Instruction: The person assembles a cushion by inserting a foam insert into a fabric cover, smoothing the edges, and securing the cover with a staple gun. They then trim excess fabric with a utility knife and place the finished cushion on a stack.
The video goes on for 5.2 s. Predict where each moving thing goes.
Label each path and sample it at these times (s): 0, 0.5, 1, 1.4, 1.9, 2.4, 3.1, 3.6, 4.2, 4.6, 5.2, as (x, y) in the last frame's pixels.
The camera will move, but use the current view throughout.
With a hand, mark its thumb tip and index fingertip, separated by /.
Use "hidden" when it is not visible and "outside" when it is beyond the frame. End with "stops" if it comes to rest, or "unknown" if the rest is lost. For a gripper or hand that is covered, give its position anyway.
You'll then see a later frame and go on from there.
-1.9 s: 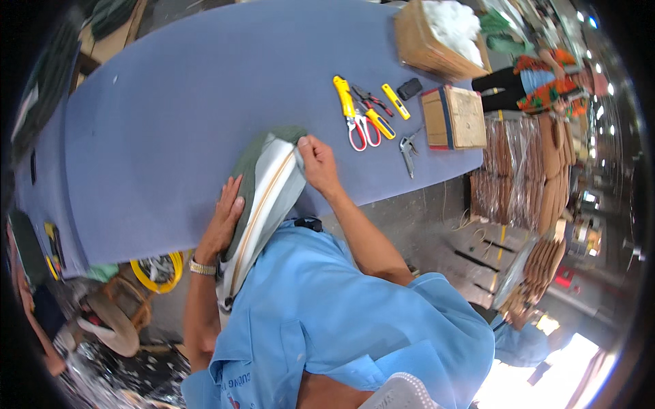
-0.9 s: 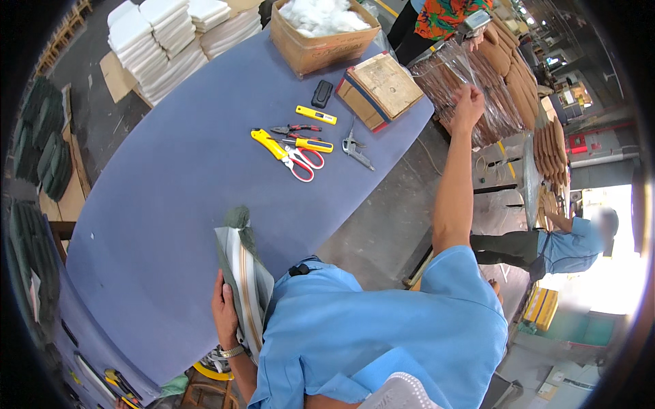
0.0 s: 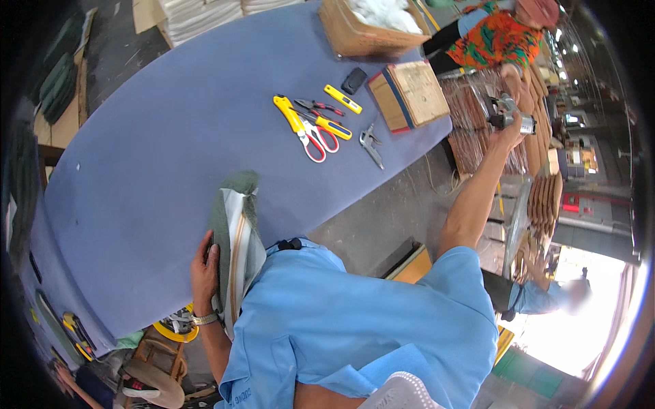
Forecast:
green fabric-covered cushion: (236, 243) (231, 238) (231, 241) (239, 220) (236, 234) (241, 246) (233, 237) (219, 255) (221, 251) (224, 235) (233, 249)
silver pneumatic staple gun: (513, 120) (473, 206) (352, 213) (283, 169) (268, 166) stops
left hand: (215, 246)/(210, 232) (212, 234)/(207, 219) (219, 241)/(206, 214) (246, 252)/(213, 221) (247, 243)/(224, 218) (251, 220)/(248, 183) (249, 214)/(241, 183) (256, 208)/(252, 191) (257, 210)/(250, 190) (253, 212)/(247, 192) (238, 156)/(240, 149)
right hand: (513, 111)/(520, 113) (467, 202)/(473, 199) (346, 225)/(340, 203) (268, 156)/(264, 147) (250, 211)/(249, 195) (256, 211)/(262, 206) (255, 185)/(256, 198) (260, 180)/(265, 193) (267, 194)/(270, 197) (257, 185)/(263, 192) (251, 183)/(256, 195)

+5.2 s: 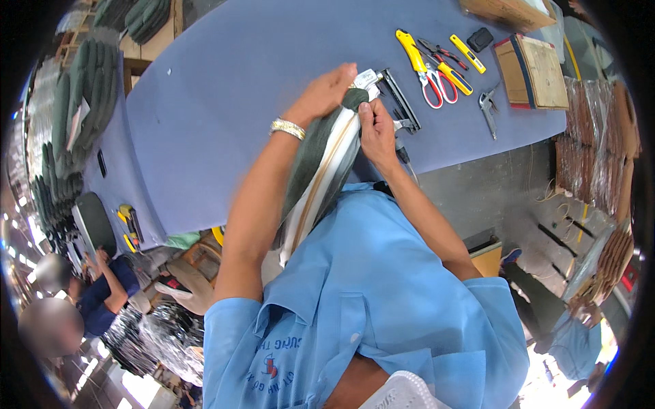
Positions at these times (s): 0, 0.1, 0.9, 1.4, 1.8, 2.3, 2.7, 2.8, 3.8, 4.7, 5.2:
green fabric-covered cushion: (322, 169) (325, 172) (331, 173) (330, 175) (314, 155) (314, 150) (311, 137) (313, 134) (333, 144) (326, 165) (326, 165)
silver pneumatic staple gun: (390, 102) (390, 102) (390, 102) (384, 96) (407, 131) (399, 142) (390, 144) (390, 147) (406, 134) (413, 133) (413, 133)
large yellow utility knife: (410, 51) (410, 51) (410, 51) (410, 51) (410, 51) (410, 51) (410, 51) (410, 51) (410, 51) (342, 29) (270, 110)
left hand: (352, 74)/(354, 71) (356, 84)/(359, 78) (357, 122)/(341, 87) (358, 120)/(340, 88) (366, 130)/(351, 96) (352, 133)/(346, 96) (348, 133)/(342, 92) (347, 133)/(340, 92) (357, 124)/(337, 94) (307, 75)/(333, 77) (261, 111)/(258, 83)
right hand: (361, 105)/(364, 119) (360, 104)/(361, 118) (358, 106)/(360, 118) (369, 106)/(383, 82) (399, 145)/(398, 103) (392, 158)/(387, 120) (379, 154)/(373, 111) (376, 153)/(371, 110) (397, 147)/(399, 113) (358, 51)/(358, 26) (343, 96)/(333, 69)

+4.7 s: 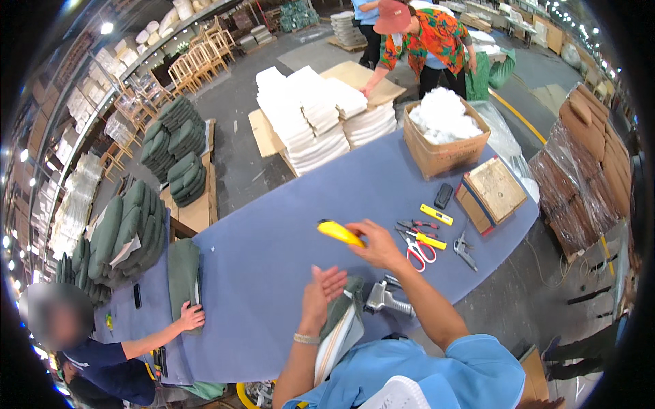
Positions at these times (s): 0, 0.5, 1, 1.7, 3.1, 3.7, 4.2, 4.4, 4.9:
large yellow utility knife: (340, 233) (298, 295) (346, 306) (331, 307) (338, 298) (342, 301) (341, 311) stops
left hand: (320, 271)/(338, 269) (293, 295)/(289, 277) (349, 316)/(337, 293) (336, 315)/(326, 292) (339, 308)/(332, 291) (340, 313)/(335, 295) (343, 321)/(334, 301) stops
right hand: (352, 248)/(349, 229) (342, 284)/(333, 268) (362, 301)/(363, 294) (352, 292)/(353, 300) (350, 291)/(351, 299) (353, 289)/(355, 297) (357, 292)/(360, 300) (363, 294)/(366, 301) (357, 297)/(361, 291)

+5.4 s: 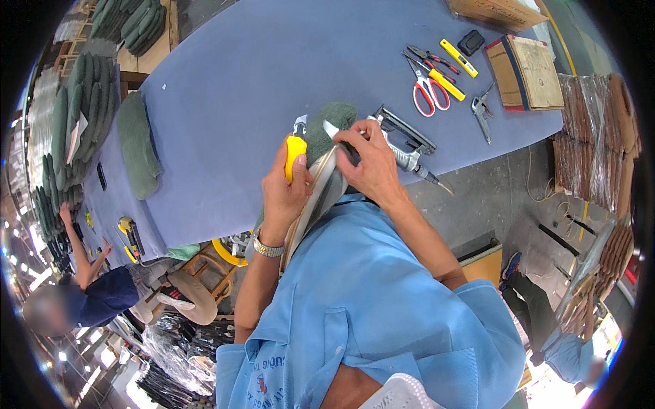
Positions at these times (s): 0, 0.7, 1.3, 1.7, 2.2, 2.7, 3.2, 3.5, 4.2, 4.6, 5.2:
large yellow utility knife: (296, 151) (314, 151) (315, 142) (324, 137) (333, 146) (326, 155) (312, 159) (314, 159) (303, 150) (314, 146) (320, 157)
left hand: (303, 156)/(296, 138) (318, 159)/(309, 131) (324, 158)/(315, 128) (330, 155)/(322, 127) (334, 165)/(324, 136) (331, 168)/(318, 137) (322, 168)/(310, 141) (325, 168)/(315, 137) (318, 160)/(308, 127) (322, 158)/(316, 129) (327, 168)/(320, 136)
right hand: (341, 151)/(340, 137) (344, 127)/(347, 141) (342, 126)/(343, 139) (347, 124)/(348, 139) (352, 126)/(355, 141) (364, 131)/(365, 138) (338, 146)/(354, 140) (346, 140)/(349, 143) (335, 134)/(338, 140) (340, 134)/(342, 139) (353, 138)/(350, 147)

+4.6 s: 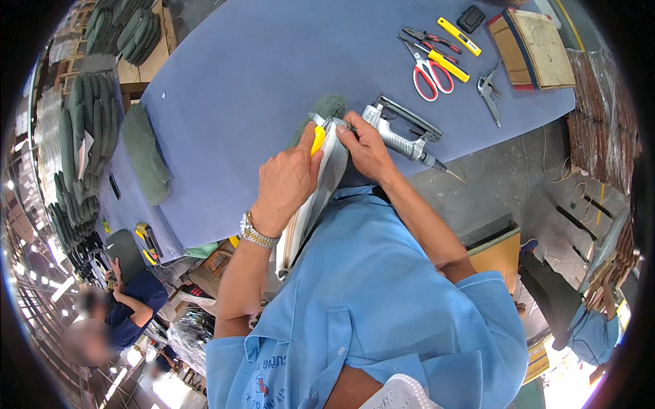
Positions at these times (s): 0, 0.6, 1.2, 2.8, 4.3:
green fabric-covered cushion: (320, 179) (326, 178) (334, 176) (253, 266) (315, 178)
large yellow utility knife: (318, 138) (326, 148) (322, 155) (284, 238) (400, 93)
left hand: (318, 154)/(310, 125) (324, 164)/(315, 132) (320, 172)/(304, 142) (252, 274)/(253, 268) (248, 226)/(258, 217)
right hand: (337, 127)/(340, 132) (350, 130)/(348, 140) (365, 140)/(360, 142) (203, 262)/(189, 254) (353, 101)/(350, 104)

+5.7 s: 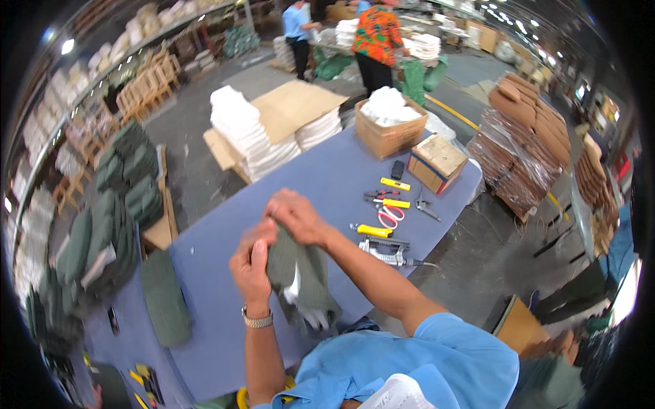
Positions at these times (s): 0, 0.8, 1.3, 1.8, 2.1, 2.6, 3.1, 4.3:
green fabric-covered cushion: (299, 274) (299, 269) (306, 272) (300, 308) (278, 311) (284, 310) (267, 261) (282, 258)
left hand: (260, 243)/(277, 238) (305, 278)/(271, 244) (296, 293)/(280, 263) (290, 301)/(287, 265) (250, 288)/(257, 273) (251, 367)/(230, 332) (288, 307)/(265, 298) (288, 310)/(285, 301)
right hand: (271, 209)/(269, 220) (286, 184)/(277, 201) (302, 183)/(290, 198) (274, 226)/(265, 233) (304, 256)/(303, 248) (346, 262)/(331, 265) (278, 221)/(279, 209) (296, 297)/(295, 298)

